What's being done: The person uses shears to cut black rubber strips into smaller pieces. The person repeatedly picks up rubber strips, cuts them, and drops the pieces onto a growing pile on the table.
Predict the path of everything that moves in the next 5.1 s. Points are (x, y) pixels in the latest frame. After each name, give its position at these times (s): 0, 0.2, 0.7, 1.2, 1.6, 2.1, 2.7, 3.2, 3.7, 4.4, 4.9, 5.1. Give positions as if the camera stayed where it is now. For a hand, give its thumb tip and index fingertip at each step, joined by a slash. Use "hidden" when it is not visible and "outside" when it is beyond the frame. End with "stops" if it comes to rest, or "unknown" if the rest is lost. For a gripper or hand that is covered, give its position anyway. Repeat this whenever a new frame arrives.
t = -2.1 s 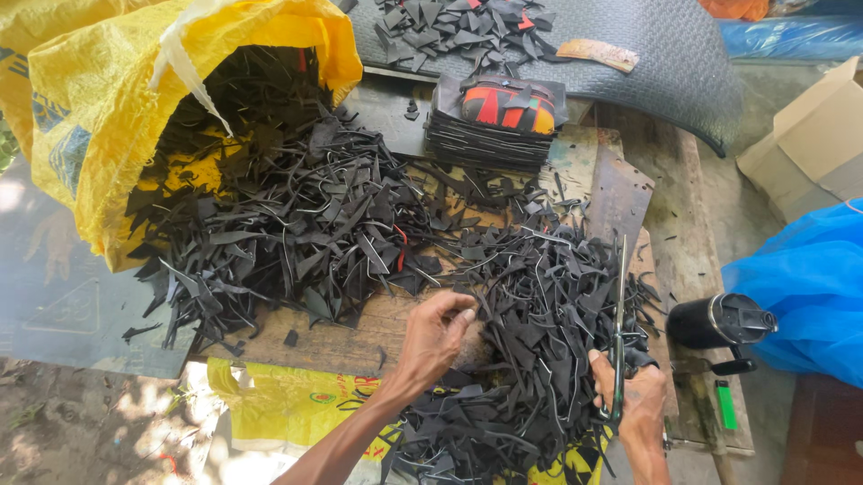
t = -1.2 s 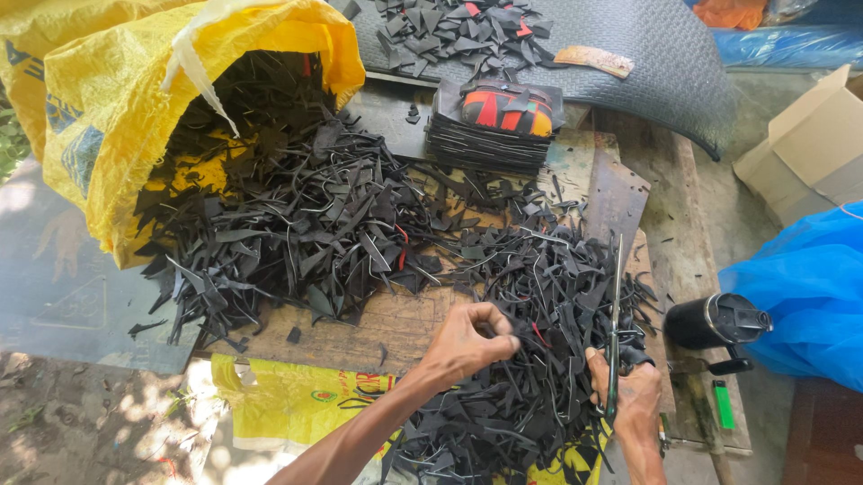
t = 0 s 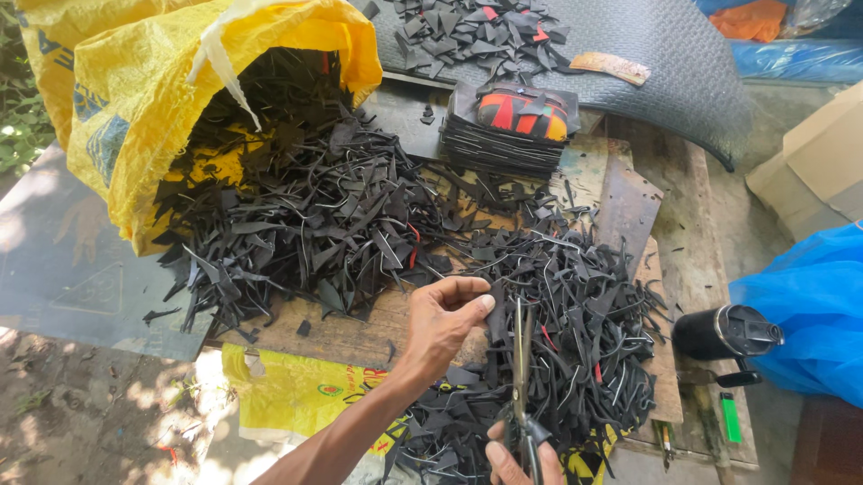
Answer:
large metal shears with dark handles: (520, 401) (517, 399) (527, 388) (547, 397) (598, 396) (615, 395) (606, 384) (588, 357) (583, 352) (582, 350) (571, 353) (569, 351)
small pointed black rubber piece: (495, 313) (507, 322) (522, 338) (524, 333) hidden hidden hidden hidden hidden hidden hidden hidden
wide black rubber strip: hidden hidden hidden hidden hidden hidden (534, 351) (527, 357) (530, 358) (529, 354) (518, 340) (520, 344)
left hand: (490, 303)/(488, 289) (506, 324)/(507, 301) (520, 353)/(523, 326) (520, 352)/(513, 309) (486, 278)/(490, 261) (572, 346)/(564, 336) (526, 317)/(527, 306) (522, 316)/(526, 311) (522, 317)/(525, 308) (519, 339)/(531, 323) (509, 334)/(520, 312) (510, 347)/(527, 321)
right hand: (494, 450)/(500, 434) (491, 445)/(496, 431) (514, 428)/(506, 420) (509, 443)/(521, 425) (568, 424)/(565, 437) (583, 420)/(578, 436) (575, 406)/(565, 415) (557, 383)/(545, 388) (540, 381)/(544, 378) (540, 378)/(542, 374) (534, 381)/(531, 381) (535, 375)/(529, 379)

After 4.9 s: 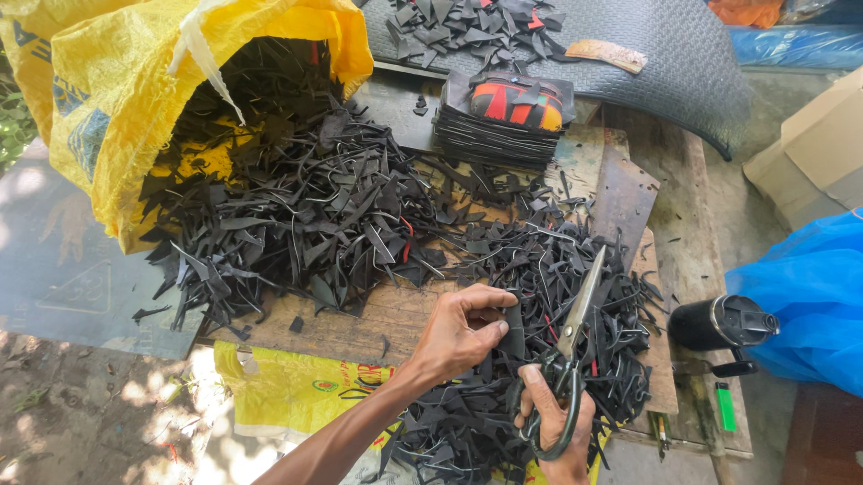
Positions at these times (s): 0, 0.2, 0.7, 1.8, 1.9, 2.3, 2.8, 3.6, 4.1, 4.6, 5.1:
large metal shears with dark handles: (566, 345) (564, 342) (607, 331) (519, 377) (520, 375) (522, 375) (523, 387) (521, 403) (533, 401) (529, 401) (562, 398)
wide black rubber strip: (512, 333) (514, 337) (528, 349) (506, 309) (507, 309) (512, 312) (515, 326) (513, 337) (493, 317) hidden hidden
left hand: (503, 327)/(514, 305) (504, 340)/(521, 313) (508, 353)/(515, 306) (505, 320)/(510, 293) (504, 318)/(513, 291) (506, 322)/(513, 293) (511, 337)/(517, 312) (514, 350)/(514, 322) (487, 329)/(480, 290) (481, 349)/(494, 339) (510, 356)/(502, 286)
right hand: (530, 373)/(527, 373) (530, 368)/(524, 371) (557, 348)/(563, 348) (486, 425)/(497, 401) (486, 421)/(495, 399) (485, 424)/(498, 402) (503, 421)/(501, 423) (503, 431)/(501, 448) (512, 426)/(514, 442) (507, 425)/(510, 438) (536, 422)/(536, 435)

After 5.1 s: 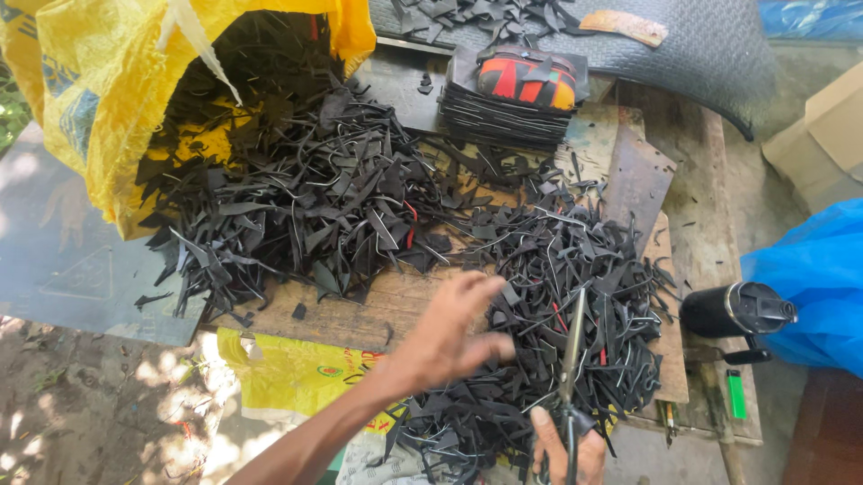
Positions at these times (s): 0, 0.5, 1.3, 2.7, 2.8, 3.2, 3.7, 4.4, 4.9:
large metal shears with dark handles: (565, 391) (601, 383) (614, 372) (605, 368) (612, 370) (639, 372) (631, 362) (620, 366) (614, 372)
handful of black rubber scraps: hidden hidden hidden hidden (521, 261) (523, 260) (507, 294) hidden hidden
left hand: (511, 350)/(504, 279) (530, 399)/(540, 345) (454, 327)/(437, 283) (500, 368)/(483, 332) (548, 354)/(536, 278) (557, 341)/(562, 277) (527, 335)/(512, 328) (496, 398)/(500, 388) (450, 257)/(442, 249)
right hand: (538, 415)/(538, 427) (569, 404)/(567, 417) (581, 393)/(579, 406) (574, 390)/(574, 408) (578, 399)/(572, 395) (607, 393)/(602, 397) (600, 385)/(596, 396) (591, 390)/(587, 395) (584, 405)/(576, 393)

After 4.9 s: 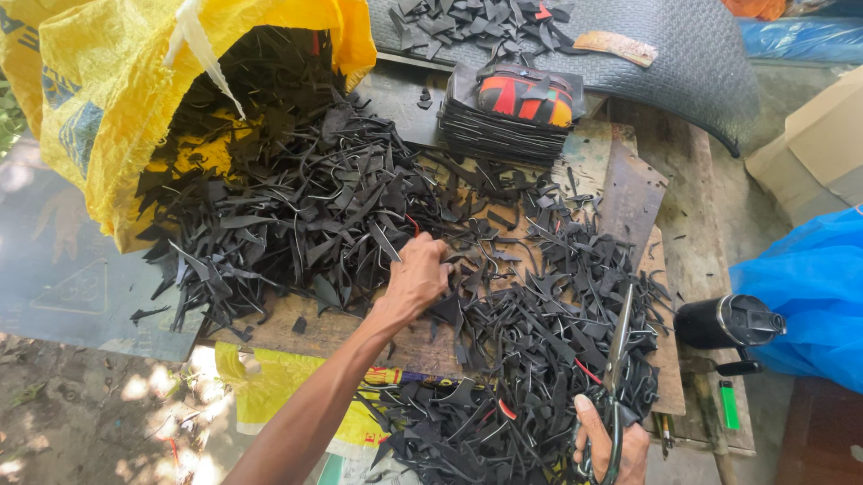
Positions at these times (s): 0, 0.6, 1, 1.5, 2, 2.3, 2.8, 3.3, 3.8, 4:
large metal shears with dark handles: (612, 381) (610, 379) (610, 379) (564, 394) (506, 401) (504, 405) (516, 385) stops
angular black rubber piece: hidden hidden (477, 322) (493, 303) (484, 288) (480, 282) (501, 321) (505, 324) stops
left hand: (450, 265)/(442, 257) (460, 313)/(448, 291) (471, 331)/(465, 314) (481, 307)/(484, 292) (479, 298)/(473, 286) (479, 297)/(477, 275) (503, 334)/(506, 308) (508, 340)/(509, 314) (511, 342)/(512, 318) (510, 343)/(513, 320)
right hand: (584, 414)/(575, 402) (581, 415)/(574, 398) (584, 403)/(579, 411) (536, 420)/(542, 438) (493, 444)/(493, 448) (491, 446)/(491, 432) (483, 439)/(494, 411) (494, 428)/(498, 425) (506, 440)/(498, 431) (507, 441)/(499, 432)

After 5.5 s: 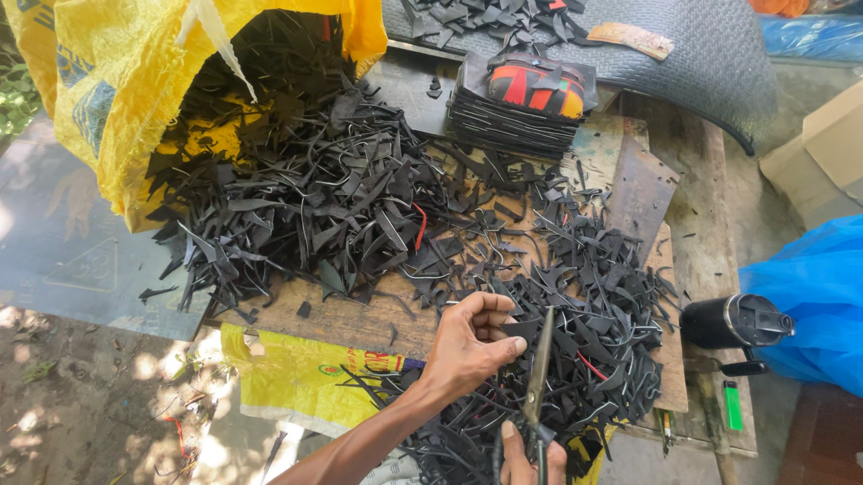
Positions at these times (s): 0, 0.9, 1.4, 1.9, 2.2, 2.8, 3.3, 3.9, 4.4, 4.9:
large metal shears with dark handles: (531, 407) (516, 404) (521, 390) (524, 384) (524, 384) (524, 389) (524, 390) (554, 396) (578, 396) (571, 398)
angular black rubber piece: (523, 331) (496, 306) (510, 318) (515, 319) (516, 322) (515, 323) (516, 327) hidden hidden hidden
left hand: (521, 346)/(513, 310) (502, 315)/(502, 294) (513, 330)/(514, 308) (515, 330)/(517, 308) (517, 334)/(518, 313) (518, 334)/(518, 313) (518, 338)/(522, 317) (469, 392)/(491, 391) (485, 314)/(510, 287) (504, 299)/(487, 306)
right hand: (506, 432)/(514, 427) (489, 447)/(494, 417) (490, 432)/(500, 408) (493, 424)/(502, 419) (508, 424)/(502, 419) (503, 425)/(502, 434) (496, 423)/(499, 425) (522, 422)/(528, 443) (548, 422)/(549, 432) (540, 421)/(542, 436)

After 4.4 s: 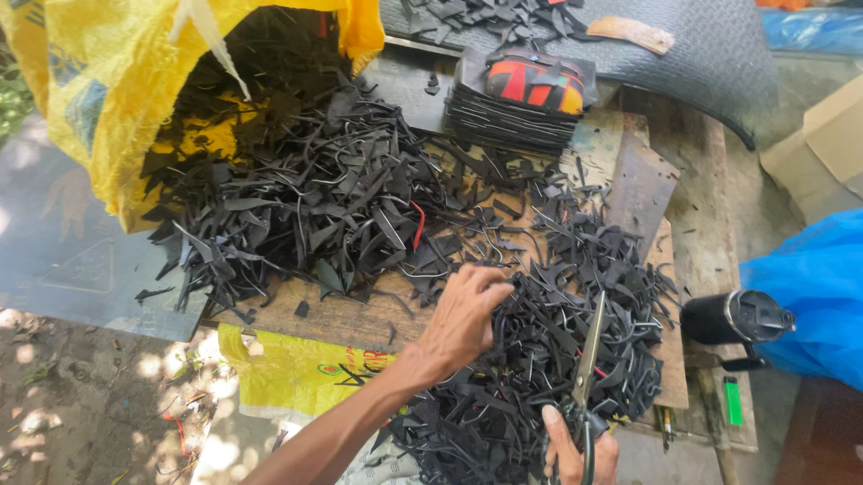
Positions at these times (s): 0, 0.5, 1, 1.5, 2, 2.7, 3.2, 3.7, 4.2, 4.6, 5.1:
large metal shears with dark handles: (580, 393) (572, 396) (557, 395) (550, 396) (576, 398) (588, 396) (578, 390) (597, 392) (616, 375) (612, 371) (607, 366)
short narrow black rubber strip: hidden (505, 290) (504, 304) (498, 312) hidden hidden hidden hidden hidden hidden hidden
left hand: (486, 312)/(512, 284) (506, 297)/(489, 304) (504, 320)/(506, 293) (493, 317)/(501, 303) (537, 335)/(522, 251) (465, 314)/(491, 293) (482, 307)/(489, 307) (528, 351)/(520, 293) (522, 283)/(523, 250) (475, 182)/(477, 172) (507, 192)/(502, 188)
right hand: (550, 419)/(551, 429) (542, 419)/(543, 434) (528, 416)/(530, 427) (521, 414)/(526, 432) (544, 419)/(547, 423) (553, 417)/(555, 418) (546, 409)/(547, 423) (560, 409)/(558, 416) (564, 391)/(565, 399) unknown

